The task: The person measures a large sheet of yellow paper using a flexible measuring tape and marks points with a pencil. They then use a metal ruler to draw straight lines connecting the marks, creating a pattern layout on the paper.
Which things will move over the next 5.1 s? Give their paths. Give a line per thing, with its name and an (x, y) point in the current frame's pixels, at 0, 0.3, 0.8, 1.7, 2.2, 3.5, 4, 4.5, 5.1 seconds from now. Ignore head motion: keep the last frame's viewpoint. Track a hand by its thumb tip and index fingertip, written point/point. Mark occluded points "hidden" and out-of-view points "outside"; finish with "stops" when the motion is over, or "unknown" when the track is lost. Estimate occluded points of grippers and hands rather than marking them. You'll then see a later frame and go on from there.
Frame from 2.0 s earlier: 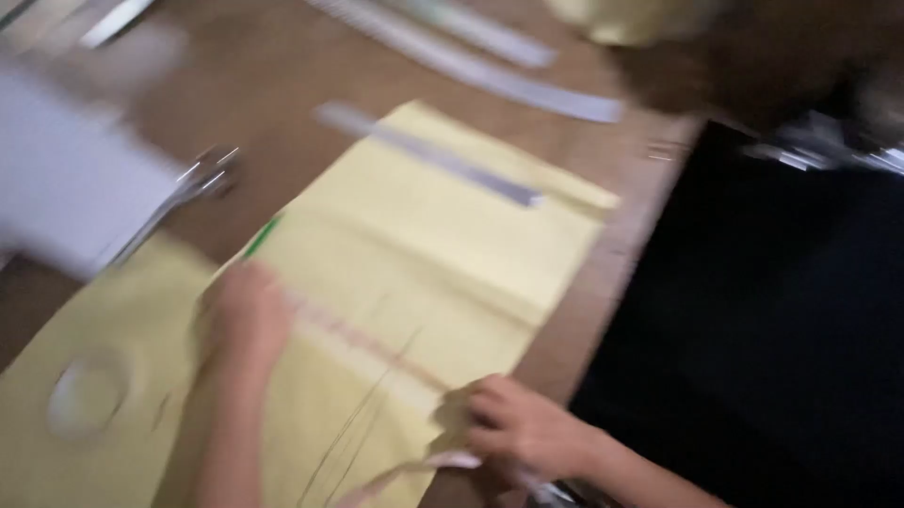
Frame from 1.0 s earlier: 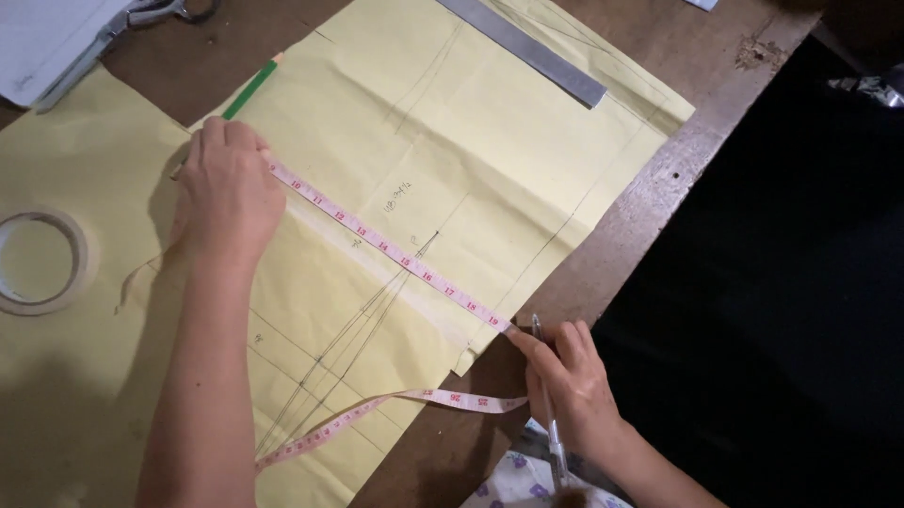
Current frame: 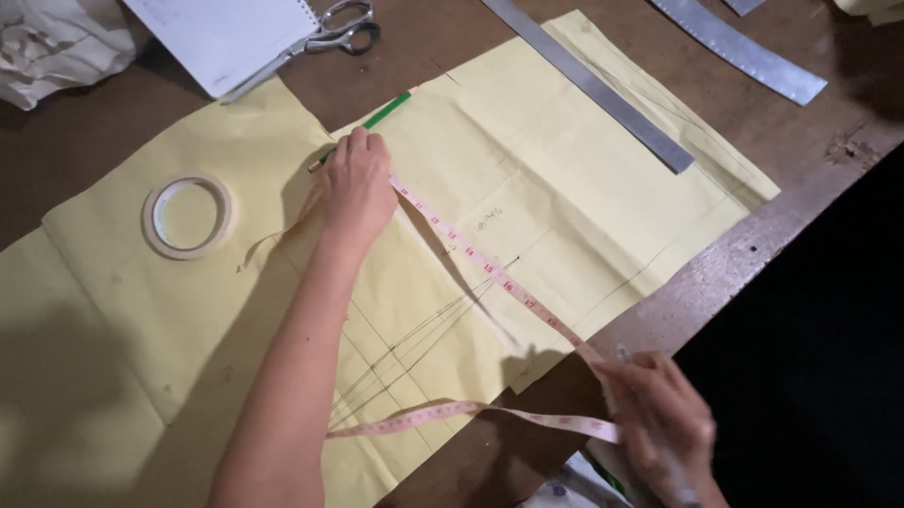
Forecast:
clear pen with black clip: (664, 444) (680, 442) (620, 453) (621, 457) (620, 463) (623, 430) (622, 410) (555, 185) (468, 128)
left hand: (362, 170)/(375, 155) (368, 170)/(375, 155) (369, 175)/(381, 157) (378, 175)/(387, 160) (381, 175)/(385, 153) (379, 173)/(388, 143) (381, 173)/(394, 155) (391, 178)/(391, 157) (394, 180)/(389, 153)
right hand: (608, 380)/(596, 367) (623, 380)/(598, 375) (566, 394)/(576, 364) (582, 392)/(580, 369) (591, 386)/(579, 371) (594, 385)/(579, 368) (606, 375)/(580, 370) (474, 173)/(479, 180) (423, 153)/(427, 155)

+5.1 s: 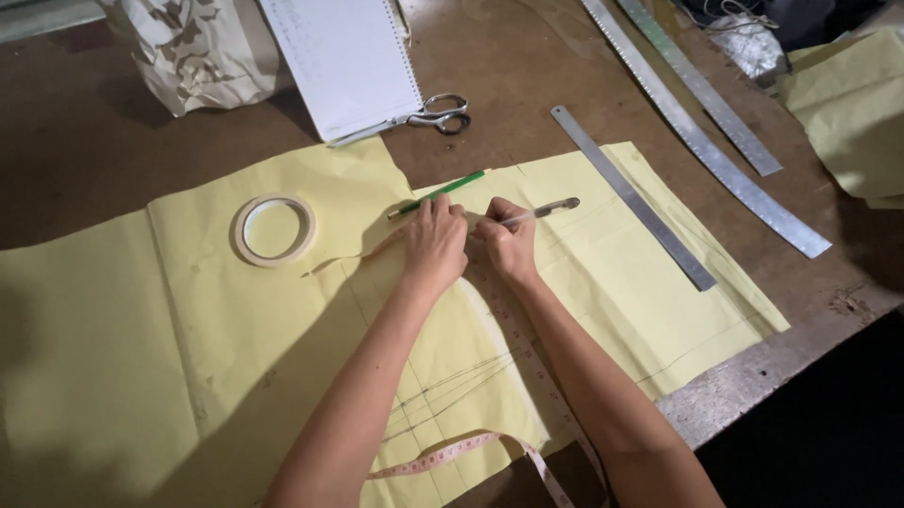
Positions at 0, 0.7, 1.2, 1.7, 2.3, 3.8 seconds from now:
pink measuring tape: (523, 353) (538, 340) (473, 345) (392, 468) (281, 474) (249, 474)
clear pen with black clip: (525, 216) (536, 213) (500, 285) (445, 415) (372, 420) (340, 341)
left hand: (451, 245)/(452, 221) (462, 250)/(459, 218) (451, 385)/(451, 390) (315, 449)/(325, 439) (219, 414)/(227, 394) (216, 379)/(214, 375)
right hand: (481, 227)/(485, 229) (489, 220)/(493, 223) (419, 286)/(432, 240) (385, 417)/(373, 406) (345, 390)/(344, 382) (276, 329)/(286, 302)

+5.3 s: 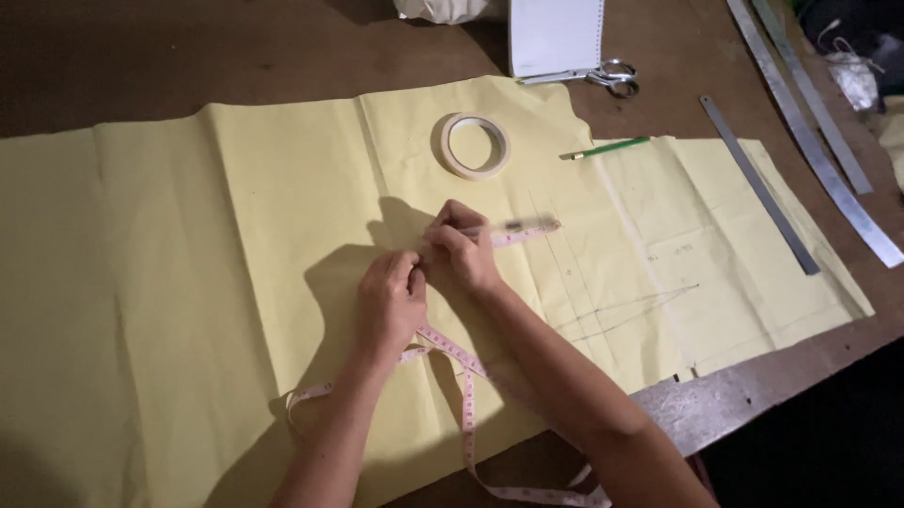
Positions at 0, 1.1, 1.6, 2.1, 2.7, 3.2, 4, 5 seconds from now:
pink measuring tape: (455, 351) (437, 345) (445, 377) (442, 382) (448, 372) (451, 376) (447, 377) (442, 365)
clear pen with black clip: (492, 230) (498, 445) outside outside outside outside outside outside
left hand: (413, 271)/(415, 262) (431, 316)/(431, 280) (422, 291)/(419, 274) (382, 283)/(382, 293) (410, 255)/(415, 264) (402, 251)/(416, 253) (397, 239)/(408, 238) (403, 239)/(399, 239)
right hand: (431, 232)/(437, 237) (441, 420)/(437, 403) outside/(473, 500) outside/(469, 500) outside/(476, 503) outside/(482, 504) outside/(490, 494) outside/(479, 484)

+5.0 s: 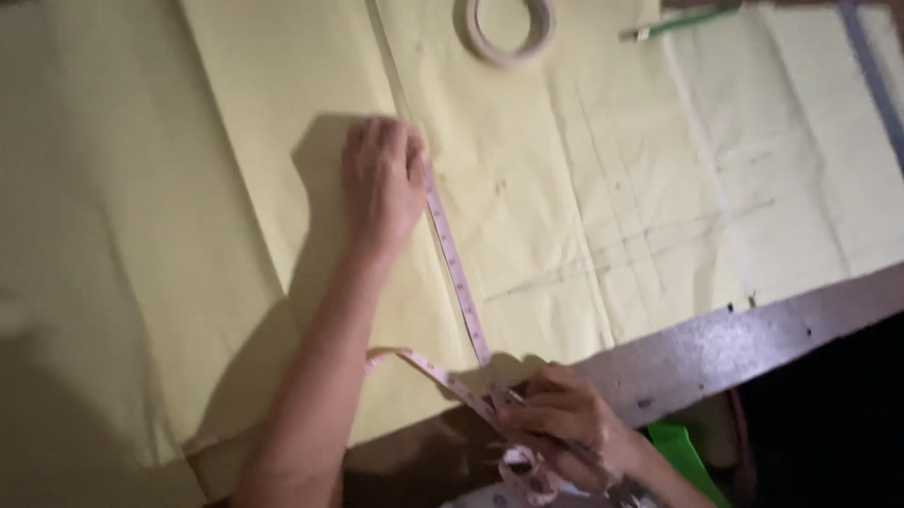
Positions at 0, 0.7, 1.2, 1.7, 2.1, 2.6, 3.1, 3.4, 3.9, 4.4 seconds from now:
pink measuring tape: (462, 294) (469, 287) (468, 291) (472, 313) (500, 409) (511, 421) (522, 414) (534, 437) (531, 431) (532, 429)
clear pen with black clip: (579, 452) (509, 124) (528, 123) (562, 336) (590, 392) (593, 420) (593, 420) (588, 416) (582, 412) (581, 408)
left hand: (415, 147)/(410, 148) (416, 163)/(420, 163) (416, 164)/(420, 156) (420, 157)/(419, 156) (546, 304)/(539, 304) (552, 333)/(542, 338) (537, 331)/(534, 321) (516, 358)/(558, 321) (509, 351)/(552, 310) (514, 350)/(550, 309)
right hand: (508, 442)/(502, 417) (454, 128)/(459, 135) (471, 123)/(475, 132) (502, 331)/(518, 281) (556, 337)/(565, 334) (564, 363)/(565, 366) (569, 365)/(572, 352) (573, 361)/(568, 339) (569, 350)/(566, 331) (565, 347)/(564, 330)

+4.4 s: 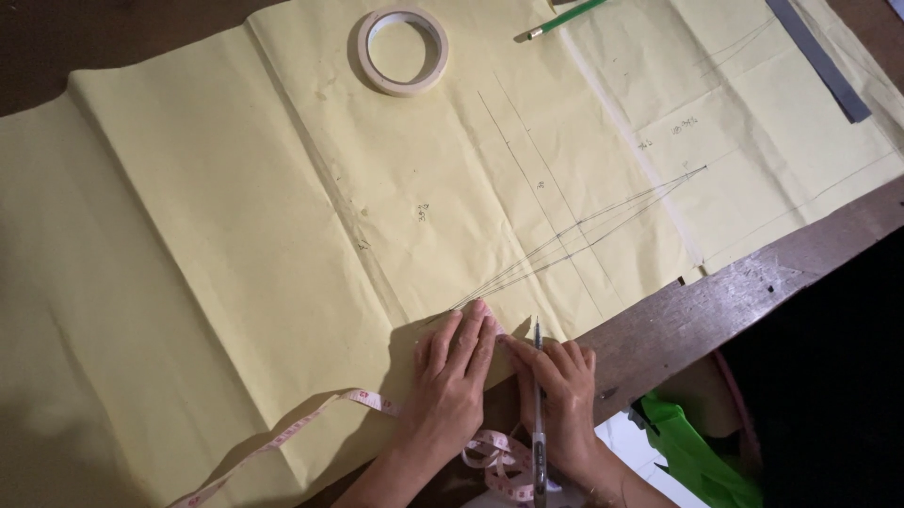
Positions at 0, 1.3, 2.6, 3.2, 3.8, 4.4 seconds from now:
pink measuring tape: (492, 444) (519, 436) (518, 440) (455, 279) (452, 259) (455, 268)
clear pen with black clip: (538, 415) (568, 448) (563, 436) (511, 398) (492, 356) (497, 379)
left hand: (467, 367)/(492, 320) (503, 336)/(496, 317) (510, 355)/(514, 340) (377, 154)/(385, 146) (380, 166)/(388, 160) (380, 171)/(392, 156)
right hand: (515, 355)/(510, 338) (536, 404)/(536, 384) (530, 407)/(535, 384) (481, 349)/(484, 337) (483, 311)/(478, 304) (482, 335)/(481, 309)

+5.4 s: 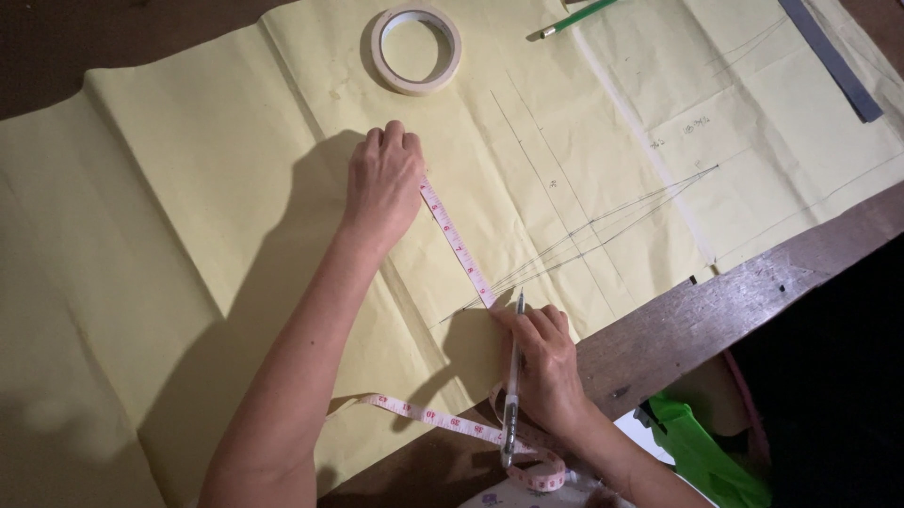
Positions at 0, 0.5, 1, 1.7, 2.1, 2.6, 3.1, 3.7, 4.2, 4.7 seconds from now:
pink measuring tape: (472, 271) (469, 265) (460, 250) (475, 263) (486, 284) (489, 289) (500, 318) (485, 289) (480, 283) (475, 274)
clear pen with black clip: (513, 381) (514, 380) (522, 375) (530, 306) (512, 159) (508, 163) (516, 171) (523, 176) (514, 172) (515, 166)
left hand: (393, 166)/(405, 156) (408, 165)/(408, 157) (416, 162)/(405, 149) (404, 159)/(414, 142) stops
right hand: (504, 330)/(495, 313) (501, 335)/(503, 313) (496, 327)/(508, 320) (499, 271)/(479, 245) (460, 166)/(456, 162) (456, 169)/(453, 167) (460, 166)/(456, 160) (466, 156)/(447, 150) (466, 147)/(451, 138) (470, 144)/(456, 142)

